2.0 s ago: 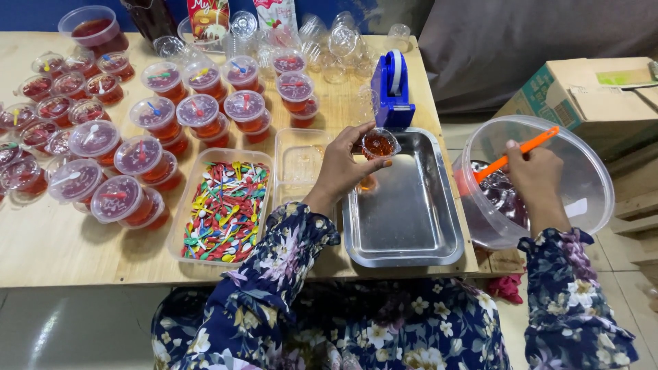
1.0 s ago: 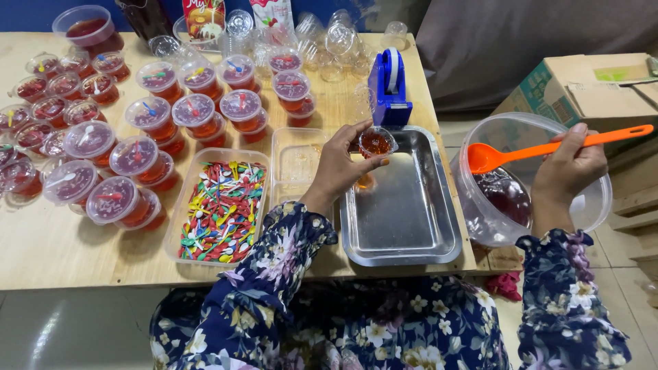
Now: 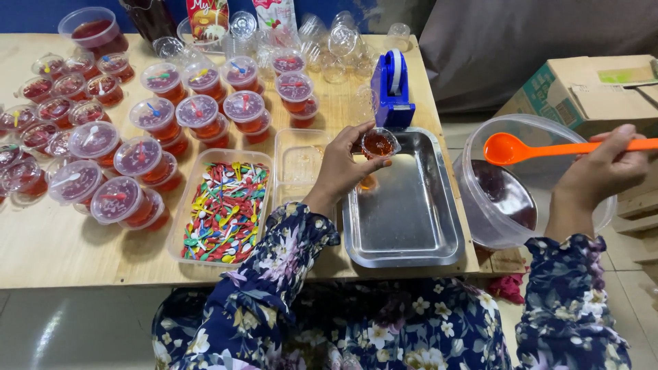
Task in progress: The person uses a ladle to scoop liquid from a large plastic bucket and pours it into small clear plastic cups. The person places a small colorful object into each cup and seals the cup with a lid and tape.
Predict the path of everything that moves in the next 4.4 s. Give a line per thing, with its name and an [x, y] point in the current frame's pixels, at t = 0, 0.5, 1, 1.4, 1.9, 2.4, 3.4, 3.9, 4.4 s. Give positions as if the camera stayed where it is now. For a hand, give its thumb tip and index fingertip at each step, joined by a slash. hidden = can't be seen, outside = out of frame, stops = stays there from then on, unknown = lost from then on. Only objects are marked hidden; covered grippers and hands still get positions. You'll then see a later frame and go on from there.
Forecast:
orange plastic ladle: [560, 150] [526, 114] [433, 128] [436, 135] [564, 135] [487, 175] [536, 155] [532, 156] [547, 155]
right hand: [633, 130]/[601, 142] [579, 87]/[552, 99] [449, 120]/[443, 127] [452, 134]/[447, 140] [613, 120]/[591, 134] [484, 160]/[497, 191] [572, 137]/[554, 146] [568, 139]/[551, 153] [599, 138]/[573, 151]

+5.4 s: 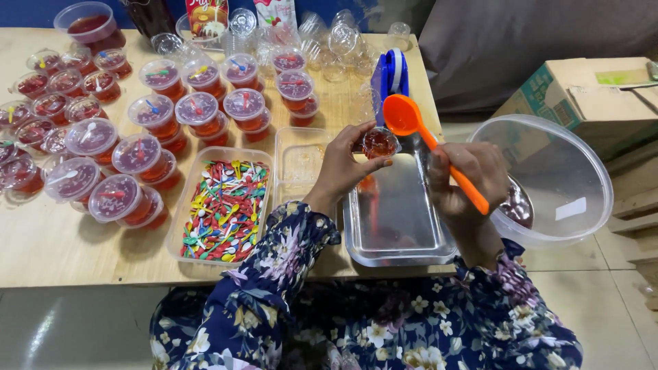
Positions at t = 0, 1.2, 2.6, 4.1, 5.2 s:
orange plastic ladle: [430, 142] [398, 190] stops
small clear plastic cup with lid: [378, 144] [378, 143] [380, 167] [379, 165] [375, 167]
left hand: [391, 163]/[372, 120] [390, 161]/[364, 134] [373, 144]/[380, 141] [377, 195]/[383, 175] [383, 182]/[382, 173]
right hand: [435, 151]/[437, 150] [401, 136]/[395, 128] [395, 158]/[393, 158] [392, 159]/[389, 158] [388, 159]/[390, 153]

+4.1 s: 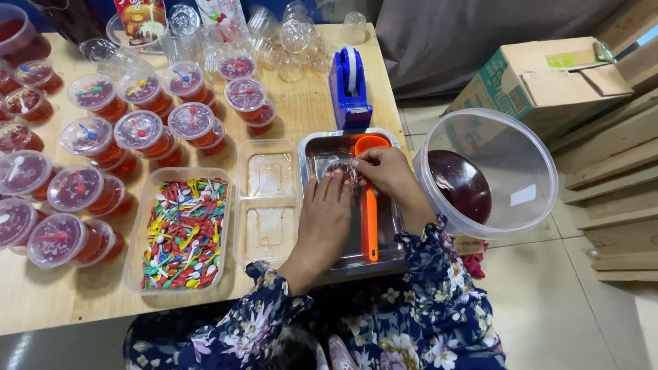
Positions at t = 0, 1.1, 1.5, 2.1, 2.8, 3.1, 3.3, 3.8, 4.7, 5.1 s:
left hand: [344, 204]/[349, 183] [348, 191]/[348, 181] [348, 191]/[348, 181] [348, 191]/[348, 180] [349, 190]/[348, 181] [349, 189]/[348, 181] [348, 188]/[348, 179] [348, 189]/[349, 179] [347, 196]/[351, 176] [352, 207]/[354, 185]
right hand: [356, 166]/[354, 164] [353, 166]/[355, 158] [351, 169]/[355, 164] [345, 157]/[350, 152] [339, 158]/[341, 153] [330, 166]/[333, 160] [331, 169]/[333, 162] [355, 177]/[357, 172] [333, 160]/[331, 157] [356, 169]/[360, 171]

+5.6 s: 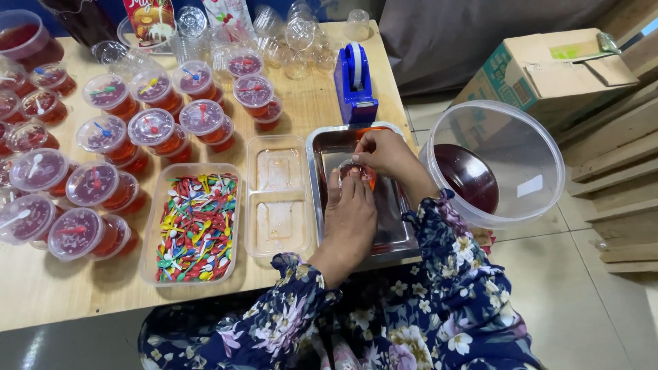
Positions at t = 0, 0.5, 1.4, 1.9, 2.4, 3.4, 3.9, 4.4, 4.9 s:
left hand: [363, 203]/[365, 177] [361, 189]/[362, 175] [352, 195]/[355, 177] [351, 198]/[354, 185] [333, 192]/[345, 174] [332, 164]/[327, 164] [333, 162]/[329, 157] [336, 157]/[333, 156] [333, 163]/[325, 156]
right hand: [354, 159]/[356, 155] [366, 165]/[367, 162] [358, 161]/[360, 158] [342, 165]/[343, 164] [347, 166]/[348, 162] [349, 161]/[350, 159] [350, 160]/[350, 158] [348, 162]/[348, 159] [352, 169]/[354, 154]

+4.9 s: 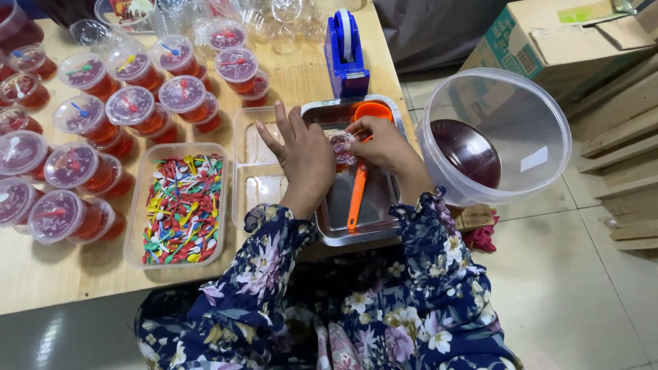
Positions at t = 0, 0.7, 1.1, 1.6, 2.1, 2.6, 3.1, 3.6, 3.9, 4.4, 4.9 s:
left hand: [325, 142]/[317, 135] [333, 147]/[330, 145] [335, 158]/[337, 152] [342, 172]/[346, 155] [343, 179]/[349, 154] [349, 177]/[350, 154] [348, 185]/[352, 154] stops
right hand: [345, 147]/[347, 132] [345, 133]/[343, 124] [353, 148]/[349, 135] [347, 135]/[344, 128] [338, 135]/[339, 134] [354, 144]/[348, 130] [345, 136]/[345, 133] [337, 136]/[346, 135] [344, 133]/[347, 133] [333, 137]/[344, 137] [331, 133]/[343, 133]

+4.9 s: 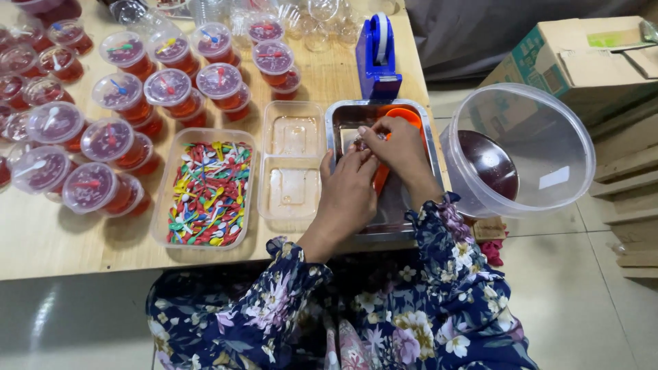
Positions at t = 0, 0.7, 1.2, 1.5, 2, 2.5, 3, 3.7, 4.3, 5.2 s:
tiny green plastic spoon: hidden hidden hidden hidden [356, 162] [366, 147] [371, 147] hidden hidden hidden
left hand: [368, 188]/[377, 157] [191, 219]/[191, 205] [169, 229]/[169, 216] [178, 222]/[171, 205] [355, 169]/[351, 164] [357, 153]/[358, 149] [359, 147]/[361, 145] [383, 78]/[360, 79] [382, 74]/[363, 80] [375, 97]/[373, 99]
right hand: [359, 132]/[369, 134] [254, 191]/[254, 183] [187, 243]/[187, 230] [195, 214]/[195, 207] [357, 155]/[355, 146] [374, 151]/[371, 147] [385, 145]/[379, 138] [394, 79]/[393, 84] [384, 76]/[386, 80] [384, 95]/[384, 98]

